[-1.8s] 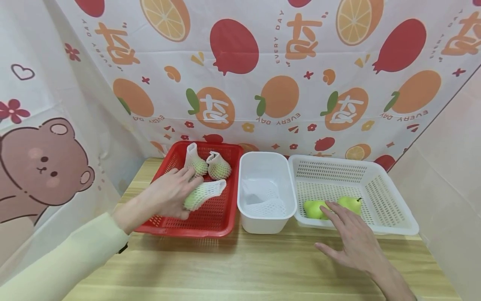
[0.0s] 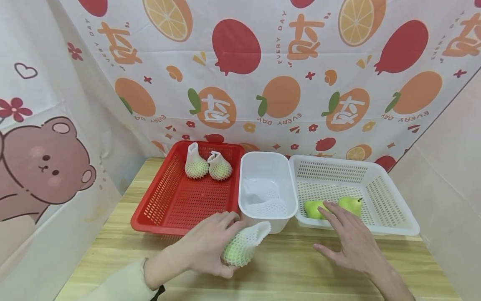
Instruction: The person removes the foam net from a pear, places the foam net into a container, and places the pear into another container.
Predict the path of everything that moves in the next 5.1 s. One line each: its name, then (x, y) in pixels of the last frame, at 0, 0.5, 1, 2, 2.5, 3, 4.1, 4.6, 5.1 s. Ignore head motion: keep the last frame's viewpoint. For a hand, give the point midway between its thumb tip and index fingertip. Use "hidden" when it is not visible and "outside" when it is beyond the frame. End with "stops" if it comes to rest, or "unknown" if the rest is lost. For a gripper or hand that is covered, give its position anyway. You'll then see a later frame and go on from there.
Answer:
green pear: (239, 250) (248, 269) (254, 275) (253, 275) (259, 266) (268, 256) (278, 252) (283, 254) (291, 253)
white foam net: (244, 245) (252, 265) (258, 272) (256, 272) (260, 263) (268, 254) (277, 251) (281, 253) (285, 252)
left hand: (230, 248) (238, 269) (243, 276) (241, 273) (246, 265) (253, 256) (261, 253) (261, 255) (255, 255)
right hand: (305, 229) (304, 230) (302, 231) (301, 233) (294, 238) (282, 248) (266, 253) (271, 254) (279, 254)

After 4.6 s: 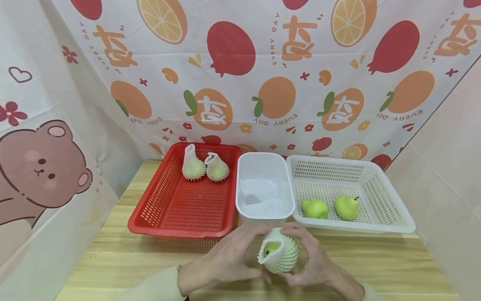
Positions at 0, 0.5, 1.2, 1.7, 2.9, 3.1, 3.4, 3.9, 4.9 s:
green pear: (280, 253) (288, 252) (293, 242) (284, 246) (275, 249) (273, 250) (270, 250) stops
white foam net: (278, 253) (283, 251) (287, 242) (278, 246) (272, 249) (271, 250) (269, 250) (266, 247) (265, 248)
left hand: (258, 255) (252, 255) (251, 250) (258, 249) (266, 249) (267, 250) (264, 251) (257, 248) (257, 247)
right hand: (268, 254) (276, 253) (284, 244) (276, 251) (268, 256) (265, 258) (262, 259) (274, 250) (267, 248)

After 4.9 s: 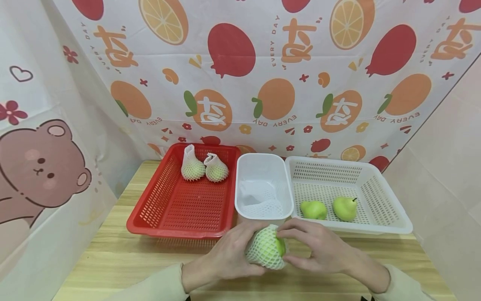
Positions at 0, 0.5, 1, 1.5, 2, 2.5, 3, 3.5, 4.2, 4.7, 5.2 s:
green pear: (268, 247) (273, 247) (279, 246) (289, 240) (305, 237) (315, 238) (316, 241) (315, 243) (314, 242) (322, 231) (329, 216)
white foam net: (265, 247) (269, 247) (272, 246) (269, 241) (265, 231) (266, 220) (270, 199) (274, 195) (272, 199) (266, 203) (266, 203)
left hand: (256, 247) (259, 246) (262, 244) (258, 242) (251, 233) (253, 223) (258, 200) (265, 194) (260, 198) (253, 202) (245, 210)
right hand: (266, 248) (264, 249) (269, 248) (280, 243) (294, 239) (303, 240) (306, 243) (303, 246) (303, 244) (312, 235) (320, 219)

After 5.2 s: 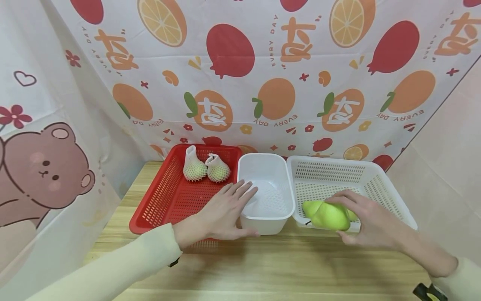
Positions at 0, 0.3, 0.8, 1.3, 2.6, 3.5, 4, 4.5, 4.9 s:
green pear: (331, 217) (335, 208) (338, 192) (333, 185) (324, 189) (325, 191) (322, 186) stops
left hand: (245, 210) (241, 216) (232, 225) (228, 234) unknown
right hand: (321, 219) (324, 209) (326, 193) (321, 187) (311, 190) (317, 189) (314, 184) (313, 192) (309, 203)

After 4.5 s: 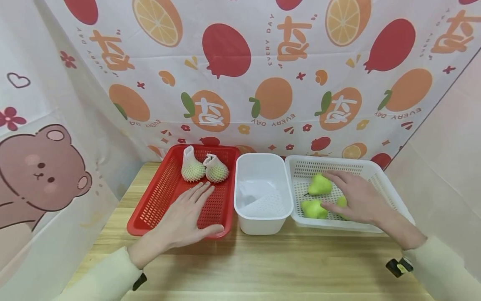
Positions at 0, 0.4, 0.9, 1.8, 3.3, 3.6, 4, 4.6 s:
pear in foam net: (192, 168) (192, 168) (192, 168) (192, 168) (197, 167) (199, 166) stops
left hand: (205, 207) (196, 193) (183, 176) (175, 160) (183, 165) (185, 167) (189, 169) (188, 170)
right hand: (311, 191) (308, 202) (302, 219) (300, 227) stops

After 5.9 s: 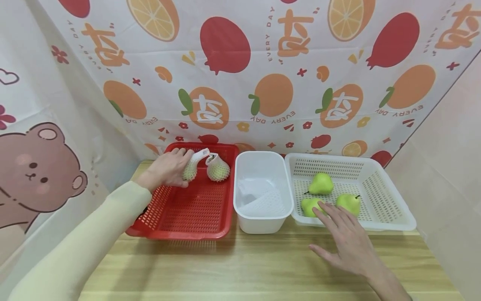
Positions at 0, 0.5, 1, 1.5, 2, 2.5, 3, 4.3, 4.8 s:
pear in foam net: (192, 167) (199, 174) (203, 178) (210, 182) (218, 192) (228, 211) (239, 231) (252, 273) (253, 273)
left hand: (176, 171) (184, 179) (189, 180) (197, 181) (206, 195) (217, 211) (227, 232) (240, 273) (241, 274)
right hand: (299, 228) (299, 229) (299, 228) (300, 229) (297, 230) (295, 233) (292, 235) (290, 240) (287, 243)

